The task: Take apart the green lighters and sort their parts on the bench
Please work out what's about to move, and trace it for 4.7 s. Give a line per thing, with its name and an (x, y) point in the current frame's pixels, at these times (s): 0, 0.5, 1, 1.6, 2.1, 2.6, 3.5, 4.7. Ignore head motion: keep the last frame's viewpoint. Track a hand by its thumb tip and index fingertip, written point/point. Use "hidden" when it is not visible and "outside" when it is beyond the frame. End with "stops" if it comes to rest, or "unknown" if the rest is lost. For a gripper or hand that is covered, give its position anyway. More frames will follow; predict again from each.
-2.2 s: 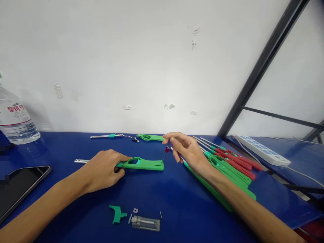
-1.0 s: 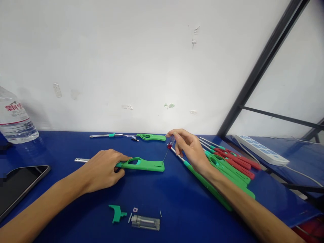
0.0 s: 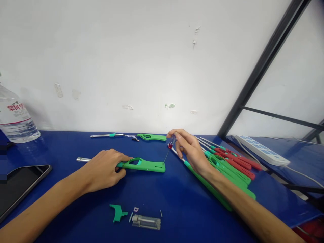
small red-handled screwdriver: (170, 148) (170, 149) (169, 148) (170, 148) (169, 147) (173, 151) (173, 155) (185, 175)
tiny metal screw: hidden hidden hidden hidden hidden (164, 167) (164, 165) (158, 197)
right hand: (176, 134)/(168, 135) (174, 135)/(170, 136) (174, 134)/(169, 134) (170, 138)/(168, 134) (169, 141)/(168, 132) (166, 151)/(166, 154) (163, 161)/(165, 163) (164, 158)/(163, 154)

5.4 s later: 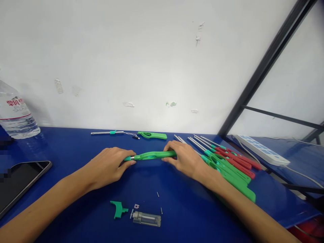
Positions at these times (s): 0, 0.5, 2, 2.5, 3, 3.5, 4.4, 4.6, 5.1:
green utility lighter body: (153, 155) (155, 164) (156, 165) (156, 165) (156, 165) (157, 168) (157, 168) (158, 171) (158, 174)
left hand: (136, 161)/(137, 159) (134, 160)/(137, 158) (136, 160)/(135, 162) (137, 158)/(135, 161) (137, 160)/(135, 162) (141, 163)/(139, 164) (141, 163)/(139, 166) (140, 164)/(137, 167) (135, 163)/(133, 168)
right hand: (164, 160)/(166, 154) (157, 169)/(163, 162) (156, 173)/(156, 163) (156, 173)/(156, 162) (156, 173)/(156, 162) (151, 176)/(154, 164) (152, 173)/(155, 165) (156, 163)/(157, 156) (158, 158)/(161, 151)

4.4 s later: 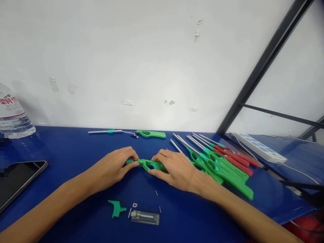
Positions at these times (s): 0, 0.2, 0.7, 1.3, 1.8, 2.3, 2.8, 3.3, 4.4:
green utility lighter body: (155, 167) (156, 169) (156, 172) stops
teal plastic trigger: hidden (150, 168) (150, 168) (148, 169) (147, 169) (145, 167) (139, 196) stops
metal nozzle tube with wires: hidden (128, 162) (124, 162) (108, 160) (105, 161) (104, 160) (109, 161) (112, 162) (112, 162)
left hand: (139, 162)/(137, 165) (138, 162)/(135, 165) (133, 162)/(131, 167) (144, 166)/(143, 168) (141, 161)/(140, 167) (141, 156)/(138, 164) (145, 164)/(149, 166) (146, 165)/(149, 173) (147, 169)/(150, 176)
right hand: (151, 172)/(153, 163) (154, 162)/(155, 154) (157, 157)/(159, 150) (165, 174)/(161, 169) (162, 174)/(158, 170) (163, 174)/(159, 170) (163, 174)/(158, 168) (159, 174)/(154, 168) (161, 170)/(155, 168)

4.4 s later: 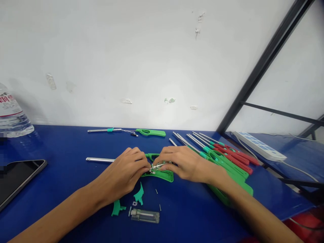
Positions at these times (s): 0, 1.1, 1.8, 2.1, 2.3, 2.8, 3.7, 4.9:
green utility lighter body: (154, 173) (152, 171) (150, 168) (149, 168) stops
green lighter casing half: (154, 156) (154, 156) (154, 156) (154, 156) (154, 156) (162, 158) (154, 158) (147, 166)
clear fuel tank: (162, 165) (182, 197) stops
metal nozzle tube with wires: (111, 161) (118, 160) (119, 148) (112, 138) (105, 137) (107, 135) (106, 137) (103, 138)
left hand: (147, 167)/(150, 174) (124, 162)/(137, 157) (133, 151)/(135, 150) (126, 139)/(128, 138) (120, 138)/(123, 135) (117, 134)/(120, 133) (117, 135)/(119, 137) (114, 135)/(117, 136)
right hand: (160, 168)/(154, 166) (163, 177)/(163, 168) (166, 172)/(165, 171) (167, 171)/(167, 171) (167, 170)/(166, 170) (166, 160)/(162, 154) (159, 166)/(154, 153) (153, 176)/(149, 166)

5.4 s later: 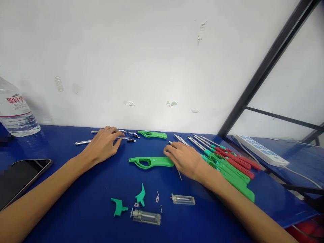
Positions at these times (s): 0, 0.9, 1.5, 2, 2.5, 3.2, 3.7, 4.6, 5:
small red-handled screwdriver: (177, 167) (184, 163) stops
green utility lighter body: (152, 163) (155, 152) (158, 146) (161, 141) stops
green lighter casing half: (152, 161) (155, 150) (158, 144) (161, 140) stops
green utility lighter: (212, 166) (212, 166) (210, 169) (206, 161) (181, 154) (163, 147) (159, 150) (156, 155) (157, 159)
left hand: (122, 139)/(125, 138) (139, 154)/(141, 149) (140, 148)/(144, 140) (142, 142)/(146, 137) (143, 147)/(160, 138) (145, 149)/(139, 148) (142, 155)/(135, 163) (135, 155)/(132, 160) (141, 160)/(141, 154)
right hand: (166, 154)/(166, 155) (186, 146)/(182, 148) (188, 156)/(191, 157) (192, 146)/(193, 145) (165, 157)/(160, 151) (168, 154)/(173, 152) (178, 147)/(169, 145) (161, 163)/(161, 152) (161, 166)/(161, 156)

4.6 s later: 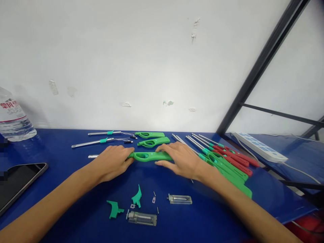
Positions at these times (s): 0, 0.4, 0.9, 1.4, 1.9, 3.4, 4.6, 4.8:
small red-handled screwdriver: (181, 163) (181, 163) (181, 163) (182, 165) (172, 141) stops
left hand: (132, 156)/(128, 162) (138, 161)/(138, 155) (136, 157)/(138, 156) (139, 159)/(138, 152) (139, 159)/(138, 153) (137, 159)/(137, 161) stops
right hand: (157, 164)/(158, 153) (157, 167)/(158, 157) (174, 146)/(177, 149) (175, 154)/(172, 148) (173, 136)/(171, 128) (175, 130)/(171, 128) (175, 129)/(171, 126) (173, 131)/(170, 130)

